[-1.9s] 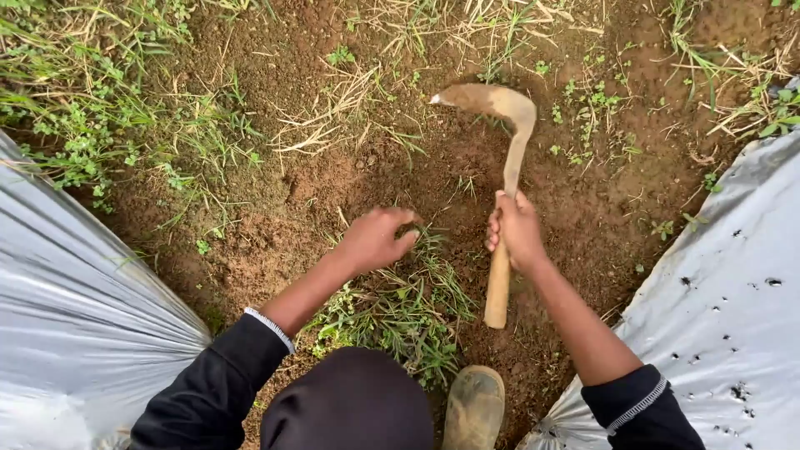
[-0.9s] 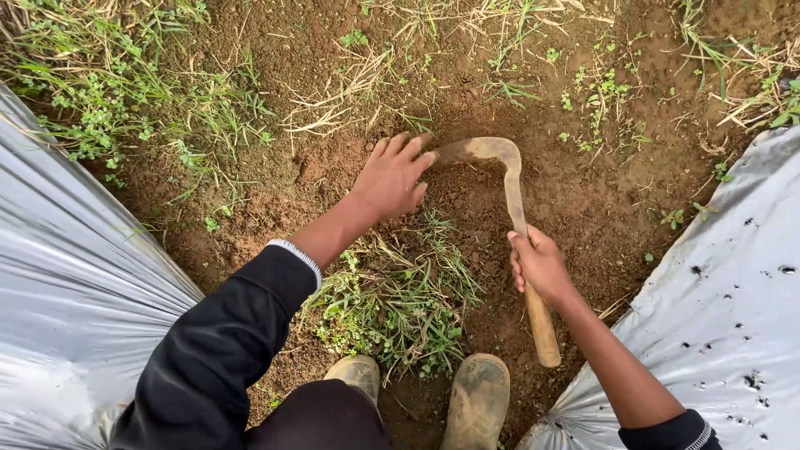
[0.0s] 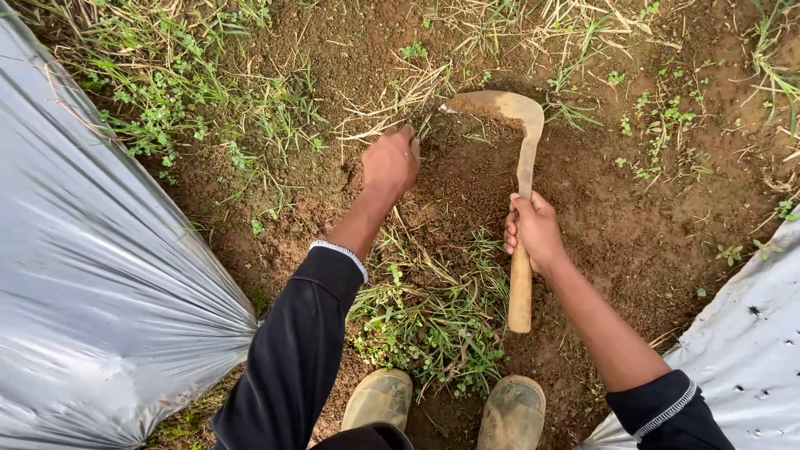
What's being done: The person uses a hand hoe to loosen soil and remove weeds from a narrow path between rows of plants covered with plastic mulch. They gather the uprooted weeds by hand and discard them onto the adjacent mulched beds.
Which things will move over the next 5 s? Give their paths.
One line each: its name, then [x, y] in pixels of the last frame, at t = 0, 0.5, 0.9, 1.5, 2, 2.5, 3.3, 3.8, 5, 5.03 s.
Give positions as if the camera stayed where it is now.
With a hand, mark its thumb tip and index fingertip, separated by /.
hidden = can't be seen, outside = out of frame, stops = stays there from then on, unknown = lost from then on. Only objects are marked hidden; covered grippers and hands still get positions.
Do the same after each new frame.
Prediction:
curved hand hoe with wooden handle: [525, 175] [519, 168] [521, 170] [558, 181] [544, 193] [544, 204] [583, 223] [523, 282] [546, 261] [545, 260]
bundle of uprooted green weeds: [431, 312] [431, 312] [431, 312] [431, 312] [431, 312] [431, 312] [431, 312] [446, 303] [430, 257] [429, 257]
left hand: [413, 146]/[408, 142] [419, 147]/[417, 148] [432, 155]/[428, 158] [472, 171]/[479, 131] [450, 143]/[450, 142] [450, 158]/[446, 163] [460, 239]/[464, 223] [477, 333]/[468, 255] [454, 393]/[486, 390] [454, 385]/[479, 384]
right hand: [514, 197]/[511, 208] [513, 192]/[505, 197] [517, 195]/[509, 197] [543, 205]/[537, 210] [538, 218]/[530, 220] [539, 231]/[530, 231] [572, 247]/[562, 254] [531, 305]/[523, 289] [541, 275]/[532, 267] [541, 275]/[532, 269]

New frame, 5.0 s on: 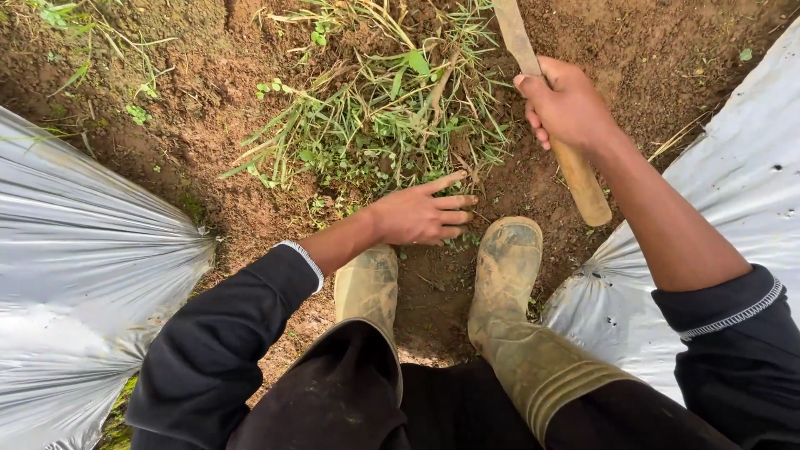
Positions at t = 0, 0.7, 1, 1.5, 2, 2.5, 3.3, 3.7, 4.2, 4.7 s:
curved hand hoe with wooden handle: [526, 60] [523, 54] [524, 55] [525, 58] [523, 67] [523, 61] [476, 131] [480, 129] [477, 127] [475, 137]
bundle of uprooted green weeds: [388, 106] [385, 101] [390, 104] [395, 83] [393, 92] [389, 83] [394, 70] stops
left hand: [437, 244]/[464, 237] [378, 225]/[366, 178] [366, 229]/[373, 160] [378, 195]/[384, 140] [386, 200]/[390, 193] [389, 173]/[397, 109] [402, 142]/[346, 45] [395, 183]/[282, 89] [413, 123]/[348, 34] [422, 122]/[350, 50]
right hand: [521, 83]/[510, 80] [519, 83]/[516, 96] [520, 85]/[513, 95] [517, 85]/[511, 95] [514, 89]/[516, 105] [516, 87]/[510, 93] [475, 147]/[462, 145] [482, 140]/[471, 137] [477, 140]/[464, 141] [473, 150]/[461, 151]

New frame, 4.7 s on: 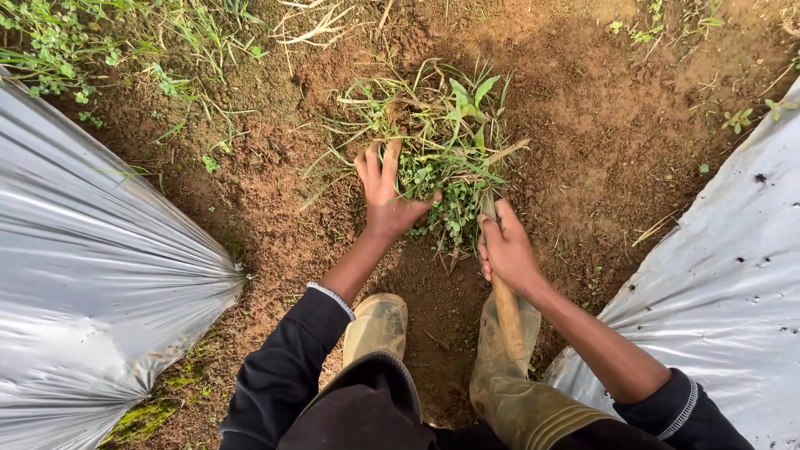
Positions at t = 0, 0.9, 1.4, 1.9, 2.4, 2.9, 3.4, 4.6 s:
curved hand hoe with wooden handle: [489, 210] [486, 199] [501, 187] hidden hidden hidden hidden hidden
bundle of uprooted green weeds: [431, 150] [431, 147] [430, 120] hidden hidden hidden hidden hidden
left hand: [446, 194]/[396, 135] [417, 196]/[414, 131] [412, 182]/[396, 95] unknown
right hand: [487, 220]/[477, 220] [485, 207]/[476, 202] [496, 196]/[485, 195] unknown

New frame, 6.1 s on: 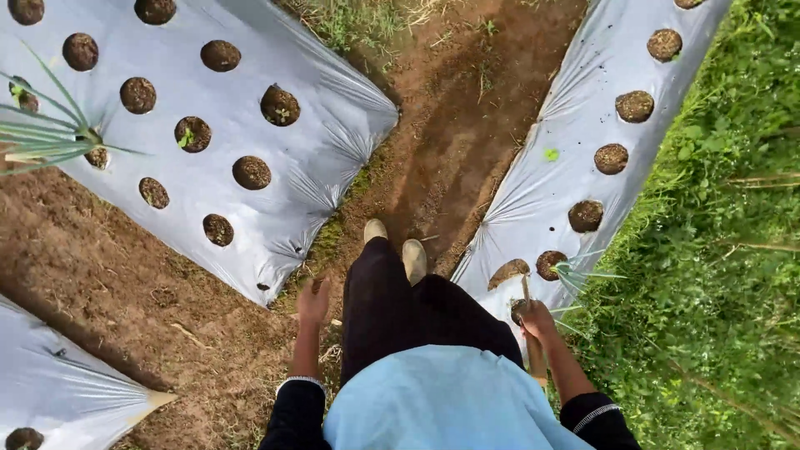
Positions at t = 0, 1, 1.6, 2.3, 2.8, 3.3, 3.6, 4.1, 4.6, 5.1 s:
curved hand hoe with wooden handle: [526, 300] [574, 188] [588, 48] [555, 12] outside [557, 10] [553, 9] [554, 4] [545, 9] [531, 27]
left hand: [327, 280]/[322, 278] [509, 31]/[497, 31] [512, 70]/[519, 65] [486, 42]/[495, 36] [485, 42]/[488, 33] [495, 20]/[497, 10] [495, 25]/[497, 10] [492, 24]/[497, 9] [493, 22]/[497, 8] [500, 14]/[500, 3]
right hand: [522, 309]/[521, 312] [567, 194]/[572, 203] [584, 52]/[584, 54] [547, 25]/[549, 22] outside [548, 20]/[545, 21] [546, 19]/[542, 21] [548, 13]/[544, 15] [540, 19]/[537, 21] [528, 35]/[525, 38]

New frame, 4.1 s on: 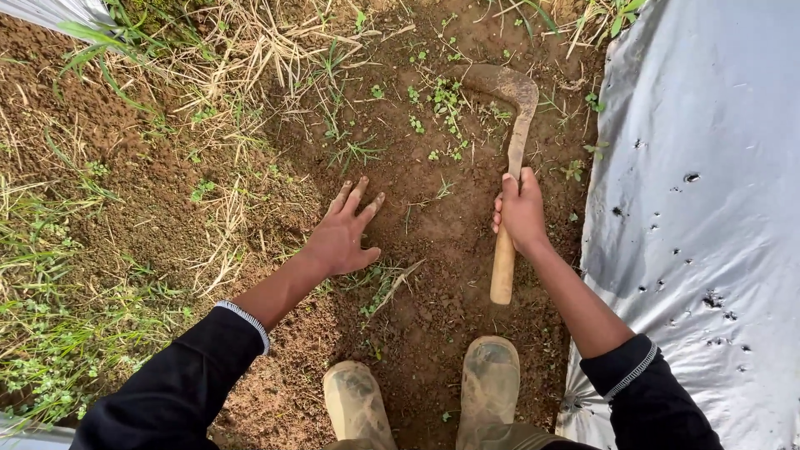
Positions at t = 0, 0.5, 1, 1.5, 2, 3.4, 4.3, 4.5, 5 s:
curved hand hoe with wooden handle: [516, 150] [498, 168] [478, 212] [547, 175] [532, 202] [507, 183] [530, 224] [527, 210] [489, 235]
left hand: [376, 254]/[378, 202] [375, 256]/[376, 203] [387, 219]/[378, 187] [425, 195]/[414, 153] [410, 208]/[407, 158] [404, 218]/[404, 166] [426, 211]/[426, 168] [425, 211]/[426, 169] [418, 215]/[416, 172]
right hand: [508, 177]/[501, 180] [493, 197]/[487, 197] [477, 239]/[472, 241] [531, 203]/[524, 202] [515, 228]/[511, 229] [497, 210]/[491, 213] [511, 249]/[505, 249] [512, 233]/[505, 235] [483, 263]/[476, 266]

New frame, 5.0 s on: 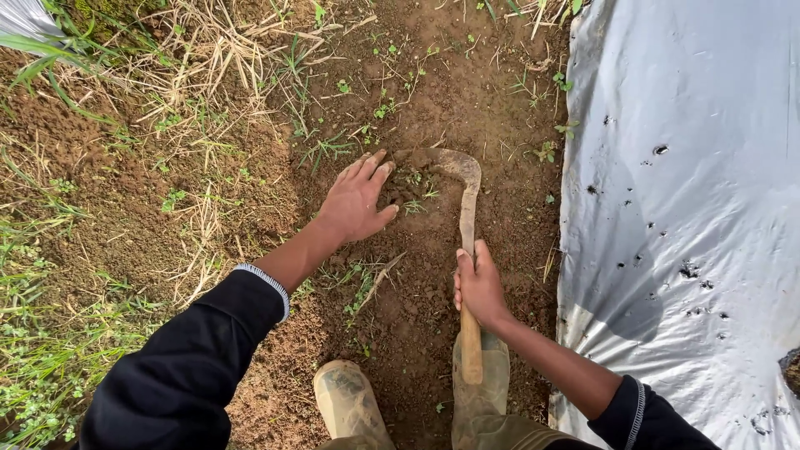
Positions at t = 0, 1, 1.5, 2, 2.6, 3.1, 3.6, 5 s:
curved hand hoe with wooden handle: [468, 225] [487, 134] [465, 154] [463, 191] [462, 111] [464, 114] [420, 170] [494, 158]
left hand: [395, 210]/[391, 167] [386, 201]/[371, 157] [377, 205]/[366, 157] [381, 161]/[372, 133] [384, 176]/[367, 144] [386, 182]/[371, 152] [370, 180]/[354, 143] [446, 202]/[446, 162]
right hand: [463, 253]/[457, 257] [478, 161]/[472, 163] [461, 182]/[456, 184] [463, 218]/[457, 223] [460, 137]/[456, 141] [461, 143]/[456, 145] [420, 196]/[418, 194] [484, 192]/[480, 192]

